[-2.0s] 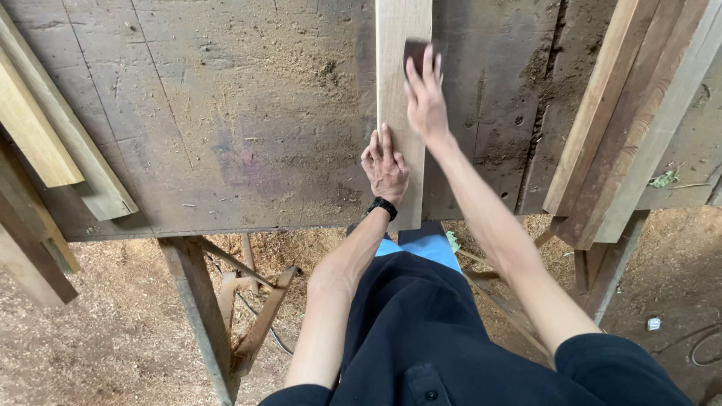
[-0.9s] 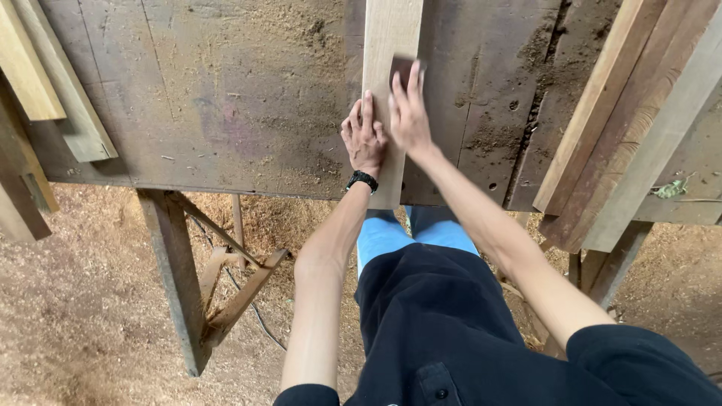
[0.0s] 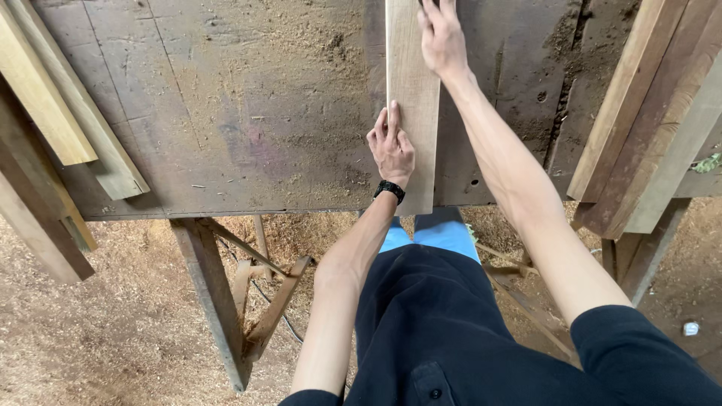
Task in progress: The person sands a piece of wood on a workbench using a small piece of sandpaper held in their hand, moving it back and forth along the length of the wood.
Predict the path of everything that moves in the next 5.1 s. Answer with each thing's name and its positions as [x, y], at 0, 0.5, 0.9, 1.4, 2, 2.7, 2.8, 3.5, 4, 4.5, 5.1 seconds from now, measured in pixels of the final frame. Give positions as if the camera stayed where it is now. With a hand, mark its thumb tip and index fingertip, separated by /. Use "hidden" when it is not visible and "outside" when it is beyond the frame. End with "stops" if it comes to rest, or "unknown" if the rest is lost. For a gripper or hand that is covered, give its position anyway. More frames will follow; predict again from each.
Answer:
small dark brown sandpaper: [430, 3] [428, 127] [434, 16] [429, 32] [426, 82] [423, 109] [427, 52] [424, 64] [430, 141] [434, 92] [443, 105]
right hand: [423, 14]/outside [421, 153]/[418, 131] [424, 51]/[425, 20] [418, 60]/[418, 32] [417, 110]/[418, 88] [420, 134]/[416, 115] [422, 81]/[420, 61] [421, 91]/[418, 70] [425, 162]/[423, 145] [435, 116]/[437, 94] [440, 115]/[440, 103]

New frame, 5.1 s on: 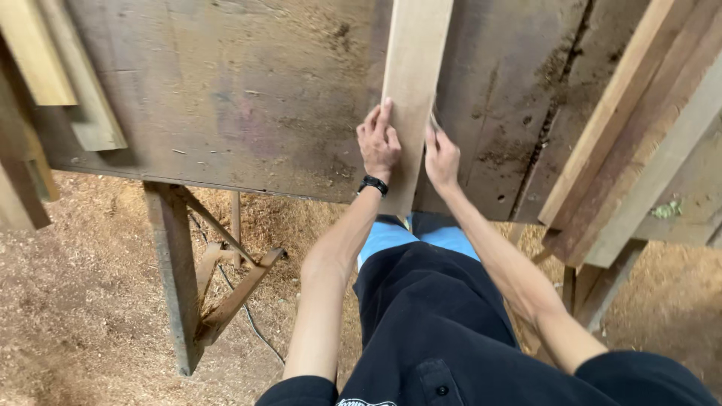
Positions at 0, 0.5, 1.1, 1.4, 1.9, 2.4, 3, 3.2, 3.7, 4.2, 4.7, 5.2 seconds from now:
small dark brown sandpaper: [433, 122] [427, 102] [465, 63] [434, 141] [447, 86] [439, 120] [425, 171] [436, 103] [420, 169] [434, 180] [449, 65] [435, 136]
left hand: [388, 128]/[388, 101] [381, 135]/[379, 107] [404, 124]/[405, 92] [401, 120]/[397, 87] [397, 141]/[392, 108] [401, 133]/[398, 103] [395, 136]/[393, 107] [395, 135]/[392, 106] [395, 132]/[395, 105] [396, 126]/[396, 103] [401, 127]/[397, 103] [405, 91]/[386, 60]
right hand: [430, 130]/[431, 120] [419, 112]/[425, 99] [453, 73]/[460, 61] [431, 143]/[435, 131] [438, 99]/[441, 95] [432, 136]/[441, 121] [412, 190]/[416, 174] [418, 128]/[423, 111] [418, 187]/[415, 171] [422, 197]/[423, 180] [432, 91]/[437, 72] [427, 157]/[425, 137]

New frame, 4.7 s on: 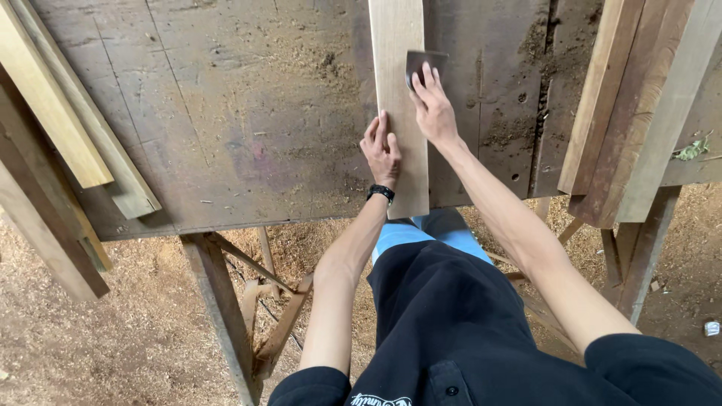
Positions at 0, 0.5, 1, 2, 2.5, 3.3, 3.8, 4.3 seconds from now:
small dark brown sandpaper: [425, 67] [426, 137] [427, 40] outside outside outside outside outside
left hand: [391, 136]/[382, 113] [387, 101]/[363, 77] [386, 47]/[378, 7] [388, 41]/[376, 4] [385, 44]/[375, 6] [387, 44]/[375, 4] [386, 42]/[375, 1] [384, 48]/[375, 2]
right hand: [414, 95]/[415, 76] [422, 159]/[416, 140] [413, 71]/[414, 48] outside outside outside outside outside

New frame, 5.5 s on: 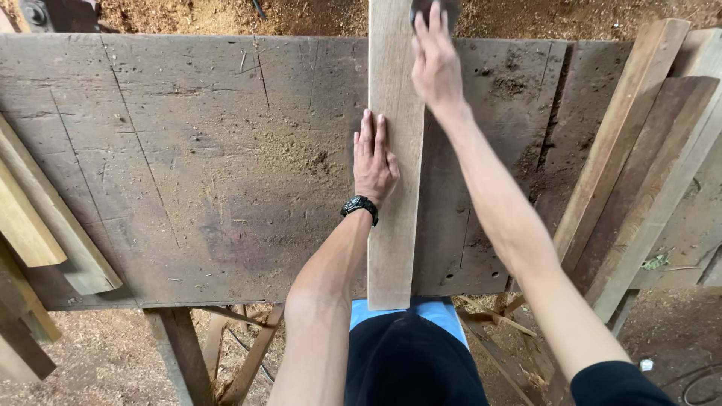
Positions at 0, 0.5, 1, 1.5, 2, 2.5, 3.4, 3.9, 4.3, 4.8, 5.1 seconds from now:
small dark brown sandpaper: [433, 12] [435, 7] [434, 10] [433, 13] [432, 16] [449, 14] outside outside outside [450, 12] [454, 42]
right hand: [420, 35]/[415, 11] [422, 22]/[417, 4] [420, 29]/[417, 3] [421, 38]/[420, 18] [420, 43]/[422, 18] [454, 8]/[435, 8] outside outside/[446, 5] outside [450, 48]/[443, 36] [454, 55]/[449, 39]

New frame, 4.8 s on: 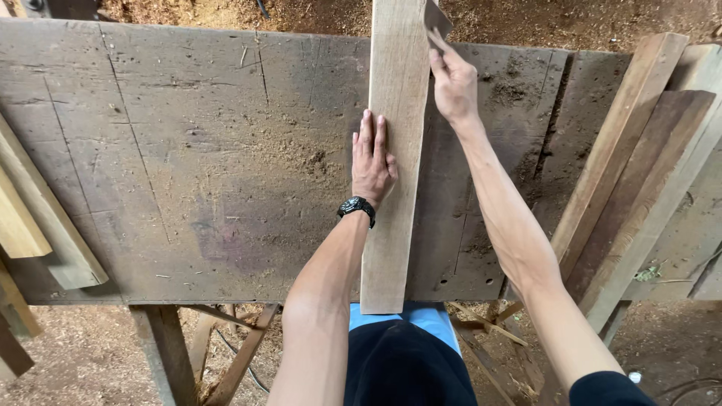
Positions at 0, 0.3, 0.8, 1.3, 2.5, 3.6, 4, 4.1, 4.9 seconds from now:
small dark brown sandpaper: [437, 23] [440, 52] [433, 110] [428, 149] [428, 120] [382, 240] [360, 211] [360, 207] [356, 177]
left hand: [384, 153]/[380, 116] [384, 156]/[378, 118] [384, 152]/[378, 116] [382, 151]/[376, 114] [381, 150]/[376, 114] [374, 235]/[373, 222] [345, 213]/[336, 194] [346, 210]/[339, 193] [371, 197]/[362, 171]
right hand: [437, 57]/[430, 46] [440, 63]/[435, 48] [437, 120]/[428, 115] [427, 162]/[424, 148] [423, 124]/[427, 108] [401, 276]/[378, 266] [368, 263]/[398, 230] [367, 259]/[395, 225] [402, 195]/[413, 179]

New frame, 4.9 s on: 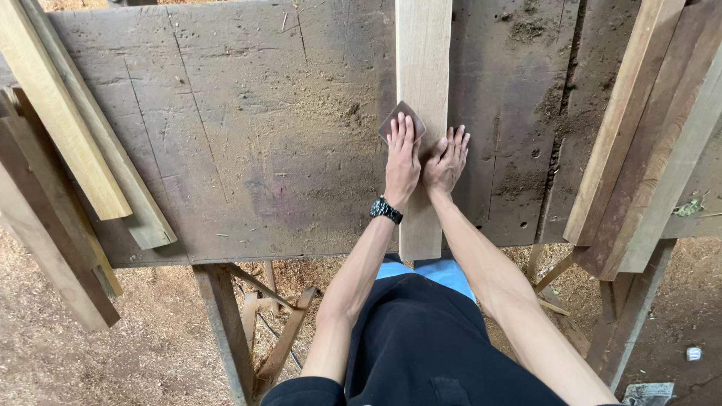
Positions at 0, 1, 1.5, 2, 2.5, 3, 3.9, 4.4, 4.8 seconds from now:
small dark brown sandpaper: [402, 124] [404, 9] [397, 22] outside outside outside outside outside outside
left hand: [415, 142]/[407, 117] [414, 30]/outside [412, 38]/[410, 7] unknown
right hand: [443, 141]/[452, 128] [445, 141]/[453, 129] [439, 60]/[456, 44] [442, 66]/[458, 51] [438, 66]/[454, 51] [435, 68]/[452, 51] stops

